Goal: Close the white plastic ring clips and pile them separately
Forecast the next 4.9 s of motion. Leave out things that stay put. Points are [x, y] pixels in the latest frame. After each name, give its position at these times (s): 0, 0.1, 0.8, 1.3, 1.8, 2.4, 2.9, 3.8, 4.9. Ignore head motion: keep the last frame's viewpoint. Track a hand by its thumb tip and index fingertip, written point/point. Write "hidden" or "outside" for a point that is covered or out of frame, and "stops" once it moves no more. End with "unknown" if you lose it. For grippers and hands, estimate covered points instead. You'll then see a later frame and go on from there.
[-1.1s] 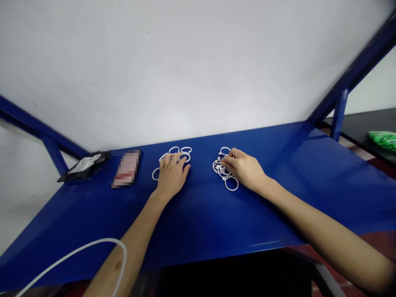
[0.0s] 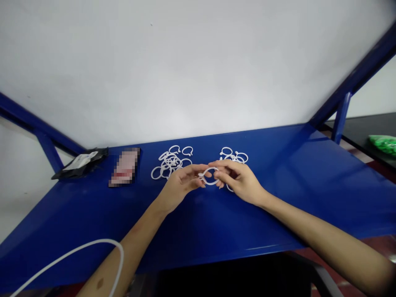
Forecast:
white plastic ring clip: [210, 176] [210, 177] [212, 184] [212, 183] hidden hidden hidden hidden hidden
white plastic ring clip: [186, 164] [186, 164] [186, 164] [186, 164] [195, 166] [210, 179] [211, 185] stops
white plastic ring clip: [187, 151] [187, 151] [187, 151] [187, 151] [187, 151] [187, 151] [187, 151] [200, 168] [215, 186]
left hand: [204, 180]/[208, 169] [207, 180]/[207, 169] [208, 177]/[207, 178] [208, 180]/[205, 178] [196, 169]/[197, 171] [205, 176]/[206, 171] [205, 176]/[204, 178] [201, 172]/[202, 171] [206, 179]/[205, 181]
right hand: [215, 174]/[209, 166] [215, 174]/[208, 165] [212, 179]/[215, 181] [213, 179]/[213, 182] [224, 162]/[220, 155] [215, 175]/[209, 170] [212, 180]/[210, 183] [216, 172]/[209, 160] [215, 179]/[209, 181]

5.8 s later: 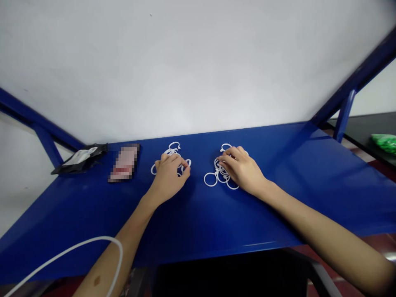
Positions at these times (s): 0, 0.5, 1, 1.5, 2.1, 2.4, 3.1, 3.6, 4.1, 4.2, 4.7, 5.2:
white plastic ring clip: [185, 165] [206, 176] [209, 168] [211, 174] [212, 180] [212, 182] [222, 184] stops
white plastic ring clip: hidden hidden hidden hidden hidden hidden [175, 179] [176, 181] [209, 170] [209, 171] [211, 176] [213, 182]
left hand: [187, 166]/[186, 170] [202, 168]/[205, 176] [204, 165]/[203, 169] [208, 176]/[207, 170] [207, 173]/[204, 172] [205, 173]/[204, 172] [176, 162]/[176, 162] [185, 168]/[183, 168] [203, 175]/[206, 180] [205, 177]/[208, 181] [207, 177]/[206, 168] [208, 176]/[207, 171]
right hand: [222, 162]/[217, 159] [212, 175]/[211, 170] [215, 178]/[209, 180] [215, 170]/[211, 166] [213, 174]/[215, 175] [213, 176]/[215, 179] [225, 160]/[218, 155] [213, 175]/[207, 167] [215, 167]/[211, 159] [214, 167]/[211, 164] [215, 168]/[216, 168] [212, 176]/[218, 178]

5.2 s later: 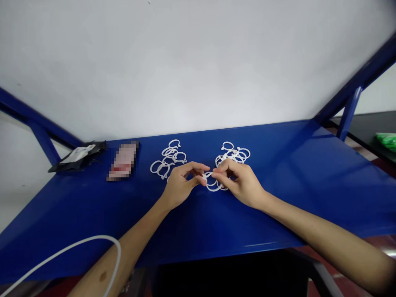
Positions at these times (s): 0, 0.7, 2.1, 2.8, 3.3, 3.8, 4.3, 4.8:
white plastic ring clip: hidden hidden [213, 167] [211, 184] [212, 178] hidden hidden hidden
white plastic ring clip: [179, 157] [179, 157] [179, 157] [179, 157] [179, 157] [187, 159] [208, 173] [215, 184]
left hand: [208, 175]/[208, 170] [204, 177]/[205, 170] [203, 171]/[204, 168] [208, 177]/[202, 176] [203, 171]/[198, 168] [187, 162]/[187, 163] [209, 176]/[208, 172] [210, 179]/[204, 171]
right hand: [213, 175]/[219, 177] [213, 181]/[215, 183] [217, 164]/[213, 160] [213, 179]/[210, 178] [215, 173]/[210, 173] [222, 163]/[216, 152] [217, 172]/[212, 168] [212, 175]/[211, 176]

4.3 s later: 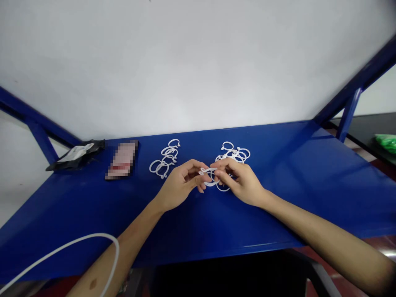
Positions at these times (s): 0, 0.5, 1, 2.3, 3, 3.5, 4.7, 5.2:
white plastic ring clip: [208, 173] [215, 184] [214, 185] hidden hidden hidden hidden hidden
white plastic ring clip: hidden hidden hidden hidden [201, 182] [209, 169] [213, 183] [213, 183]
left hand: [209, 176]/[207, 172] [210, 179]/[204, 171] [208, 176]/[202, 175] [170, 170]/[173, 165] [204, 175]/[206, 170] [196, 171]/[200, 162] [210, 177]/[207, 172] [210, 178]/[205, 176]
right hand: [217, 172]/[212, 168] [212, 175]/[211, 176] [212, 176]/[214, 179] [219, 166]/[215, 160] [206, 189]/[207, 180] [213, 179]/[214, 177] [213, 175]/[212, 177] [213, 174]/[213, 177]

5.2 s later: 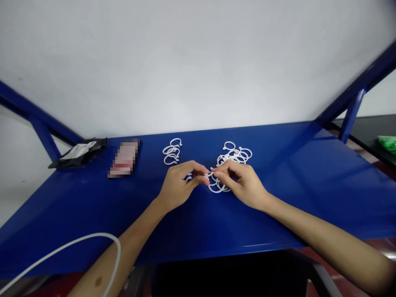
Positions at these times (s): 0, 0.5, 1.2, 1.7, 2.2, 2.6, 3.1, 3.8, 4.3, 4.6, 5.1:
white plastic ring clip: [215, 182] [215, 183] [214, 176] [213, 184] [214, 191] hidden hidden hidden hidden hidden hidden
white plastic ring clip: [188, 177] [188, 177] [188, 177] [188, 177] [188, 177] [188, 177] [211, 173] [214, 188] hidden hidden hidden
white plastic ring clip: hidden hidden hidden hidden hidden hidden [174, 151] [174, 151] [174, 151] [186, 164] [209, 171]
left hand: [213, 177]/[207, 175] [211, 175]/[208, 175] [211, 175]/[208, 166] [211, 176]/[207, 169] [211, 176]/[209, 172] [193, 182]/[186, 182] [204, 175]/[203, 172] [208, 176]/[207, 171] [179, 164]/[173, 161] [189, 165]/[189, 167] [207, 171]/[203, 166]
right hand: [216, 173]/[216, 176] [216, 174]/[220, 180] [218, 172]/[217, 172] [215, 178]/[217, 180] [214, 182]/[214, 186] [225, 161]/[221, 156] [218, 175]/[212, 165] [215, 182]/[215, 185] [223, 163]/[220, 162] [223, 165]/[216, 155] [213, 181]/[213, 180]

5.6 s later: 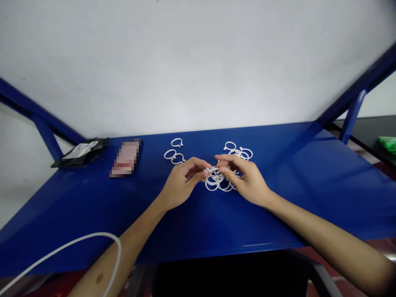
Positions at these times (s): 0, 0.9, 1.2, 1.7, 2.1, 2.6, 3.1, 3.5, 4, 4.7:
white plastic ring clip: [213, 173] [213, 183] hidden hidden hidden hidden hidden hidden hidden hidden
white plastic ring clip: [170, 154] [170, 154] [171, 155] [197, 162] [212, 184] [219, 165] [213, 169] [214, 172] [214, 164] hidden
white plastic ring clip: [177, 158] [177, 158] [177, 158] [177, 158] [177, 158] [177, 158] [177, 158] [177, 158] [177, 158] [198, 167]
left hand: [210, 172]/[209, 169] [209, 174]/[207, 172] [169, 158]/[177, 153] [191, 159]/[194, 155] [206, 175]/[211, 179] [208, 174]/[211, 160] [211, 174]/[209, 169] [213, 176]/[209, 176] [211, 179]/[210, 179] [194, 169]/[193, 176]
right hand: [220, 170]/[215, 159] [216, 180]/[213, 182] [225, 161]/[221, 160] [222, 168]/[216, 156] [215, 177]/[209, 178] [222, 163]/[227, 165] [220, 172]/[218, 170] [218, 178]/[218, 182] [221, 182]/[217, 179] [216, 165]/[207, 154]

